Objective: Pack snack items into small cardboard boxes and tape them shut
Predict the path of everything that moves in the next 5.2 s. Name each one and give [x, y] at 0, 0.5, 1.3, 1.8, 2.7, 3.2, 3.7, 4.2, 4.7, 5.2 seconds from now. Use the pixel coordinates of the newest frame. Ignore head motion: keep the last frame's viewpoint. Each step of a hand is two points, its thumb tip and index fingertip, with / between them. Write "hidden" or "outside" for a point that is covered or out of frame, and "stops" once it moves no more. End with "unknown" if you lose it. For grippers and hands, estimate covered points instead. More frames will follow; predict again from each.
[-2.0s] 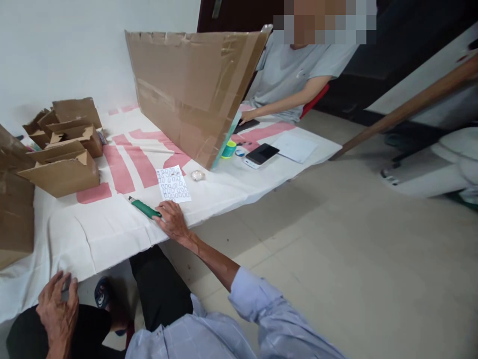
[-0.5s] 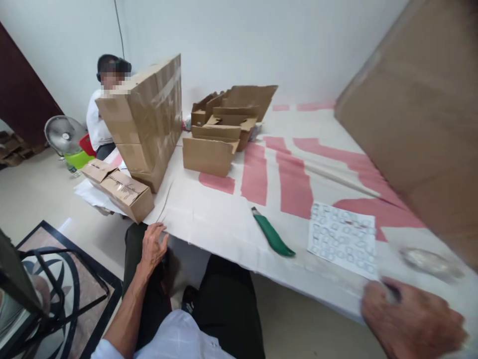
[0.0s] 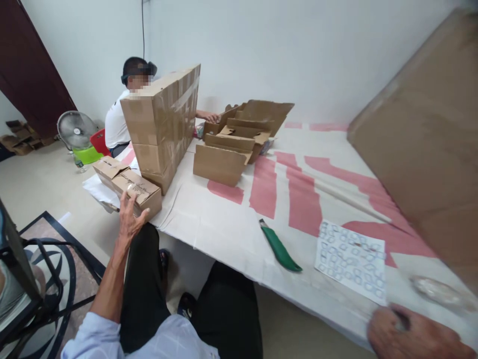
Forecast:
small cardboard box with handwriting: [137, 192] [173, 207] [188, 214] [210, 213] [203, 220] [202, 223] [202, 222] [203, 223] [205, 226] [206, 229]
green utility knife: [279, 248] [279, 248] [279, 248] [279, 248] [279, 248] [279, 248] [279, 248] [279, 248] [270, 232] [277, 220]
left hand: [146, 209]/[137, 195] [167, 217]/[156, 202] [170, 228]/[164, 209] [182, 234]/[173, 210] [172, 215]/[171, 207] [174, 216]/[170, 216] [177, 215]/[177, 210] [181, 221]/[178, 213] [186, 226]/[176, 217] [186, 229]/[184, 215]
right hand: [379, 301]/[372, 289] [375, 302]/[367, 289] [214, 233]/[212, 218] [249, 242]/[248, 232] [235, 240]/[234, 232] [229, 238]/[232, 221] [231, 238]/[233, 223] [233, 242]/[235, 225] [264, 241]/[264, 236] [277, 227]/[268, 219]

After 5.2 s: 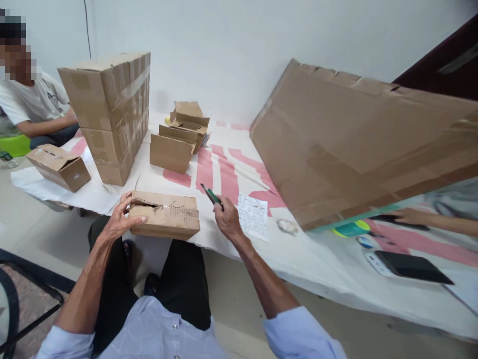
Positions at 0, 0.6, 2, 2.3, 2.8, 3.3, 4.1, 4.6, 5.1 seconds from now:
small cardboard box with handwriting: [164, 215] [164, 216] [164, 212] [167, 216] [160, 214] [160, 209] [169, 217] [173, 214] [160, 207]
green utility knife: [214, 198] [178, 202] [220, 211] stops
red snack packet: hidden hidden [170, 213] [170, 213] [170, 213] [166, 214] [162, 215] [177, 192] [172, 156]
left hand: [146, 219]/[143, 205] [148, 218]/[145, 203] [143, 235]/[143, 196] [134, 241]/[140, 194] [143, 228]/[138, 189] [146, 235]/[140, 193] [147, 238]/[140, 195] [152, 214]/[144, 178] [154, 156]/[149, 148]
right hand: [214, 204]/[208, 199] [175, 203]/[171, 202] [187, 223]/[183, 225] [195, 237]/[185, 238] unknown

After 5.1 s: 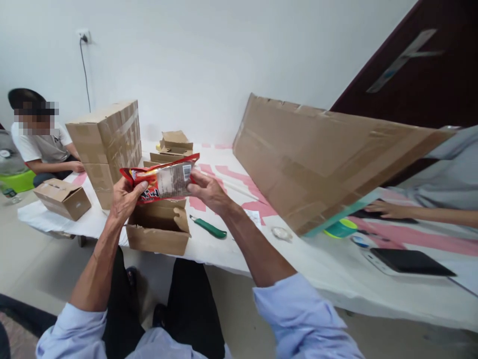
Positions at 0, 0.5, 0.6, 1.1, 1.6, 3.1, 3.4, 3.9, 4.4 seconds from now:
small cardboard box with handwriting: [158, 227] [158, 227] [158, 227] [158, 227] [158, 227] [160, 188] [161, 187] [168, 176] [171, 172]
red snack packet: [161, 181] [160, 183] [160, 183] [163, 176] [192, 179] [202, 167] stops
left hand: [147, 182]/[144, 175] [155, 190]/[149, 178] [156, 189]/[150, 180] [157, 185]/[151, 173] [153, 200]/[147, 187] [168, 207]/[161, 218] [166, 204]/[160, 213] [174, 188]/[171, 195] [177, 193]/[175, 192]
right hand: [189, 183]/[178, 176] [176, 186]/[173, 186] [175, 186]/[174, 188] [180, 180]/[176, 179] [201, 189]/[201, 186] [188, 214]/[184, 210] stops

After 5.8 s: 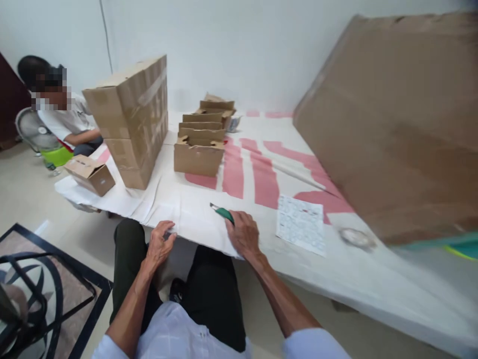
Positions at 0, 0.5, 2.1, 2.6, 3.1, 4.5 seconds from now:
green utility knife: [224, 214] [225, 216] [228, 220] [226, 219] [226, 218] [236, 209]
left hand: [173, 234]/[176, 226] [146, 233]/[148, 226] unknown
right hand: [228, 219]/[227, 213] [229, 222]/[228, 216] [230, 226]/[231, 220] [229, 224]/[229, 218] [230, 224]/[229, 218] [190, 224]/[189, 219]

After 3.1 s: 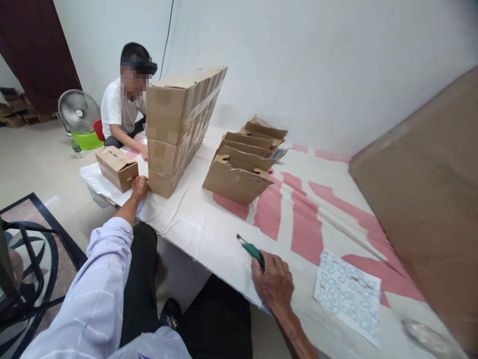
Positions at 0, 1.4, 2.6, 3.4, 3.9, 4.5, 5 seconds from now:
green utility knife: [252, 251] [271, 246] stops
right hand: [256, 259]/[256, 252] [226, 252]/[222, 244] [258, 268]/[247, 273] [304, 281]/[294, 283] [359, 300]/[348, 298] [352, 298]/[352, 299] [352, 298]/[340, 294]

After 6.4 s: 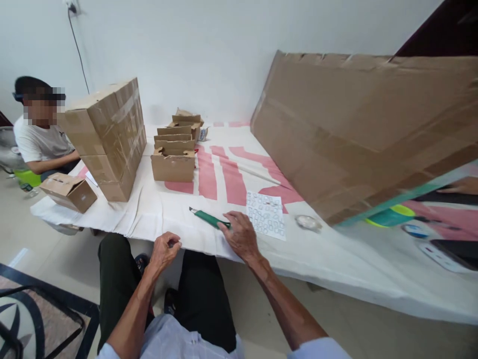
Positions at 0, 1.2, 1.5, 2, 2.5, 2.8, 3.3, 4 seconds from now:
small taped cardboard box: [69, 191] [74, 200] [75, 201] [80, 202] [86, 206] [127, 219] [153, 224] [186, 227]
left hand: [179, 244]/[179, 243] [79, 204]/[79, 200] [80, 203]/[82, 201] [71, 190]/[60, 190] [78, 199]/[65, 197] [109, 220]/[98, 210] [134, 240]/[136, 213] [160, 256]/[155, 218]
right hand: [222, 222]/[222, 217] [214, 229]/[215, 224] [214, 229]/[215, 224] [214, 228]/[215, 224] [214, 228]/[214, 224] [214, 227]/[214, 223] [200, 223]/[198, 213] [225, 217]/[216, 211]

